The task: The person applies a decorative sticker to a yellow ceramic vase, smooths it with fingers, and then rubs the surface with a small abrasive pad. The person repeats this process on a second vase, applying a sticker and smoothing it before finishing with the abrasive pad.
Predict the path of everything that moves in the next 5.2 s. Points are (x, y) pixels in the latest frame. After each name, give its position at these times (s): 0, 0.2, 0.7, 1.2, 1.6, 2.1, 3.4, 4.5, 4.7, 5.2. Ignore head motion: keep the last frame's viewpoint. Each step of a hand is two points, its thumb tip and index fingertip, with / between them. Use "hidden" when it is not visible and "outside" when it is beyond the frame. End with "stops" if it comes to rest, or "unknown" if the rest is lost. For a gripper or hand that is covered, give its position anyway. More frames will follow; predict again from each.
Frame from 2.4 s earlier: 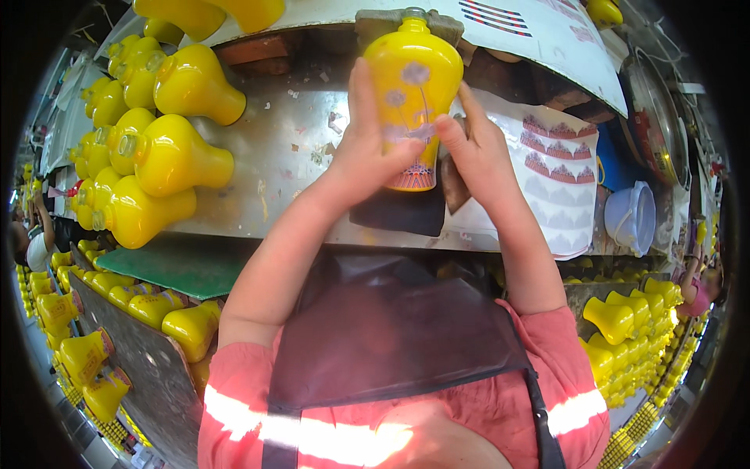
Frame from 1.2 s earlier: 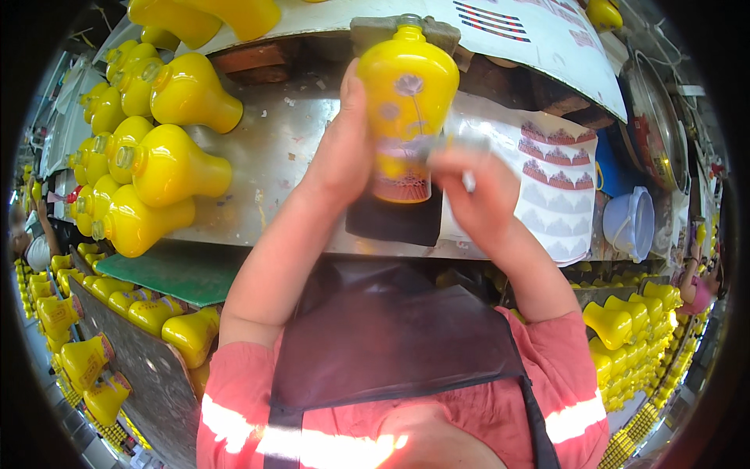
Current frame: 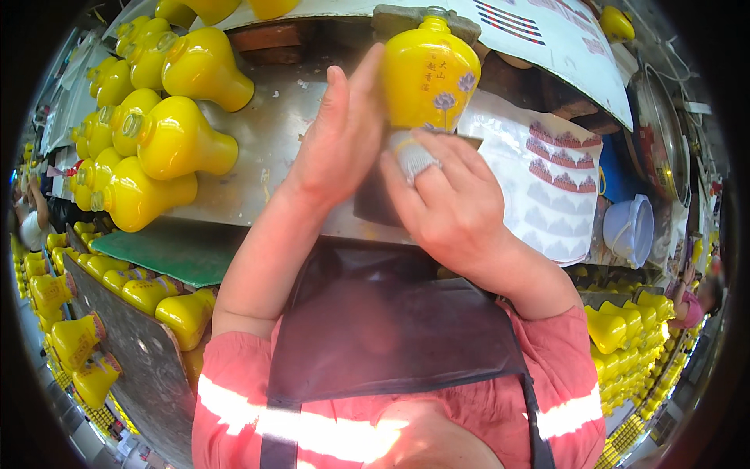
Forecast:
yellow ceramic vase with flower decals: (429, 91) (427, 94) (428, 104) (427, 99) (426, 104) (425, 109) (427, 99) (428, 100) (425, 99) (421, 98)
brown scraper pad: hidden hidden (441, 27) (464, 146) (463, 147) (463, 148) hidden (494, 62) (468, 109) (491, 94)
left hand: (328, 57)/(401, 42) (335, 57)/(393, 46) (444, 65)/(407, 33) (424, 44)/(417, 33) (413, 41)/(415, 36) (413, 40)/(416, 38) (395, 57)/(403, 36) (432, 118)/(381, 43) (428, 107)/(374, 49) (435, 128)/(362, 56)
right hand: (407, 189)/(388, 168) (391, 200)/(377, 183) (455, 25)/(448, 2) (440, 87)/(462, 50) (427, 80)/(458, 45) (430, 79)/(463, 51) (436, 148)/(419, 133) (485, 69)/(501, 46) (463, 109)/(480, 87) (478, 94)/(506, 74)

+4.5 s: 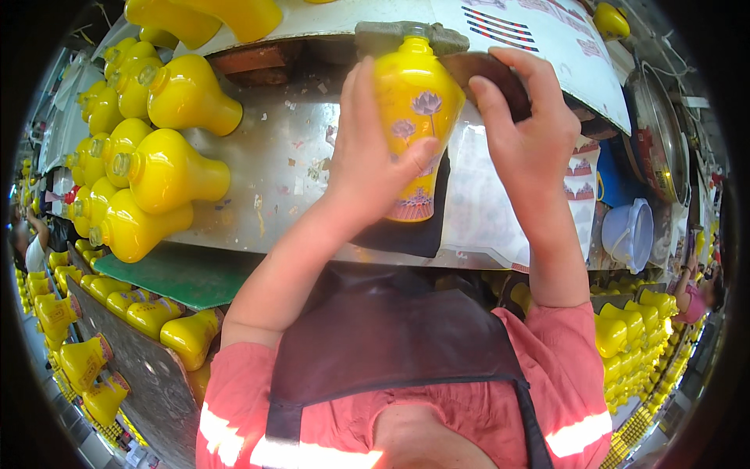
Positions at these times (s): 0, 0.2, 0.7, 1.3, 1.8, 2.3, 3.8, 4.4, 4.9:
yellow ceramic vase with flower decals: (416, 121) (413, 119) (409, 117) (423, 116) (415, 113) (400, 108) (418, 120) (411, 122) (427, 141)
brown scraper pad: (483, 80) (457, 130) (481, 113) (465, 40) (467, 42) hidden (544, 100) (500, 118) (509, 161)
thin dark decal strip: (504, 40) (504, 40) (504, 40) (504, 40) (504, 40) (504, 40) (504, 44) (431, 52) (444, 81)
left hand: (421, 139)/(365, 63) (415, 130)/(359, 68) (425, 149)/(347, 76) (442, 158)/(371, 73) (428, 200)/(370, 106) (391, 201)/(353, 122) (395, 65)/(391, 23) (406, 41)/(396, 54) (416, 70)/(402, 73)
right hand: (474, 87)/(490, 62) (452, 130)/(470, 105) (467, 113)/(496, 91) (459, 36)/(456, 11) (462, 45)/(455, 18) (466, 159)/(459, 142) (518, 48)/(518, 55) (456, 49)/(466, 67) (471, 81)/(481, 95)

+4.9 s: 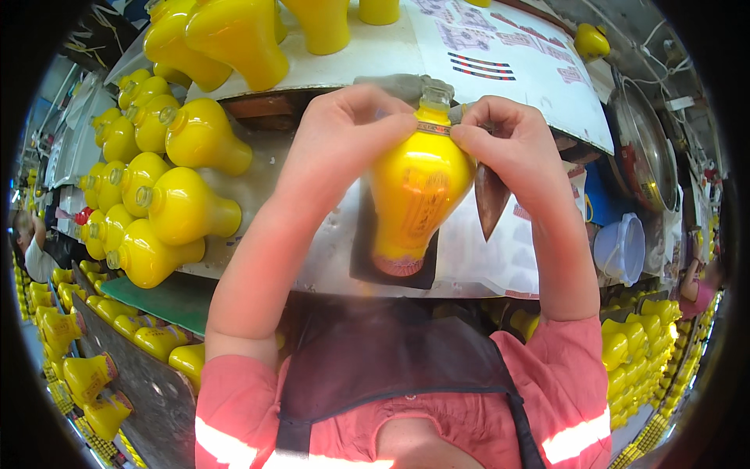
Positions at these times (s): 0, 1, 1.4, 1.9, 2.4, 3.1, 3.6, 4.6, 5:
yellow ceramic vase with flower decals: (418, 185) (419, 203) (421, 206) (419, 209) (415, 214) (415, 219) (418, 219) (416, 221) (418, 234)
brown scraper pad: (491, 197) (497, 227) (503, 231) (497, 241) (495, 249) (495, 258) (496, 254) (486, 261) (472, 266)
thin dark decal strip: (432, 129) (440, 164) (443, 173) (434, 179) (425, 186) (423, 196) (419, 192) (445, 199) (461, 214)
left hand: (407, 122)/(395, 126) (408, 143)/(403, 142) (409, 151)/(403, 148) (405, 154)/(401, 151) (399, 157)/(402, 147) (405, 147)/(409, 142) (394, 184)/(400, 163) (442, 147)/(427, 120) (432, 177)/(421, 157)
right hand: (455, 129)/(464, 139) (462, 152)/(464, 158) (466, 149)/(458, 140) (450, 167)/(439, 147) (448, 175)/(441, 149) (451, 189)/(441, 153) (455, 179)/(448, 151) (460, 177)/(460, 180) (453, 177)/(458, 173)

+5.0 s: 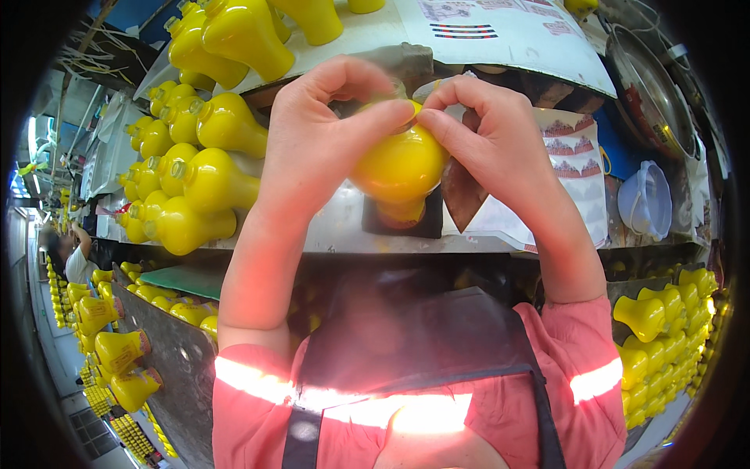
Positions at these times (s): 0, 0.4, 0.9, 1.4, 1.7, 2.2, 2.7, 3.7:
yellow ceramic vase with flower decals: (401, 164) (399, 163) (397, 161) (384, 151) (386, 153) (390, 153) (391, 151) (395, 141)
brown scraper pad: (462, 193) (460, 198) (465, 189) (463, 163) (467, 166) stops
thin dark decal strip: (412, 121) (410, 123) (407, 125) (383, 119) (382, 124) (387, 124) (392, 118) (397, 102)
left hand: (399, 107)/(390, 95) (400, 114)/(389, 100) (389, 114)/(379, 96) (356, 121)/(369, 70) (364, 124)/(377, 75) (373, 118)/(384, 74) (377, 115)/(385, 75) (381, 99)/(391, 65)
right hand: (424, 110)/(433, 110) (421, 117)/(431, 110) (430, 105)/(428, 98) (407, 106)/(404, 96) (400, 115)/(403, 103) (409, 113)/(409, 100) (411, 110)/(407, 99) (419, 97)/(417, 88)

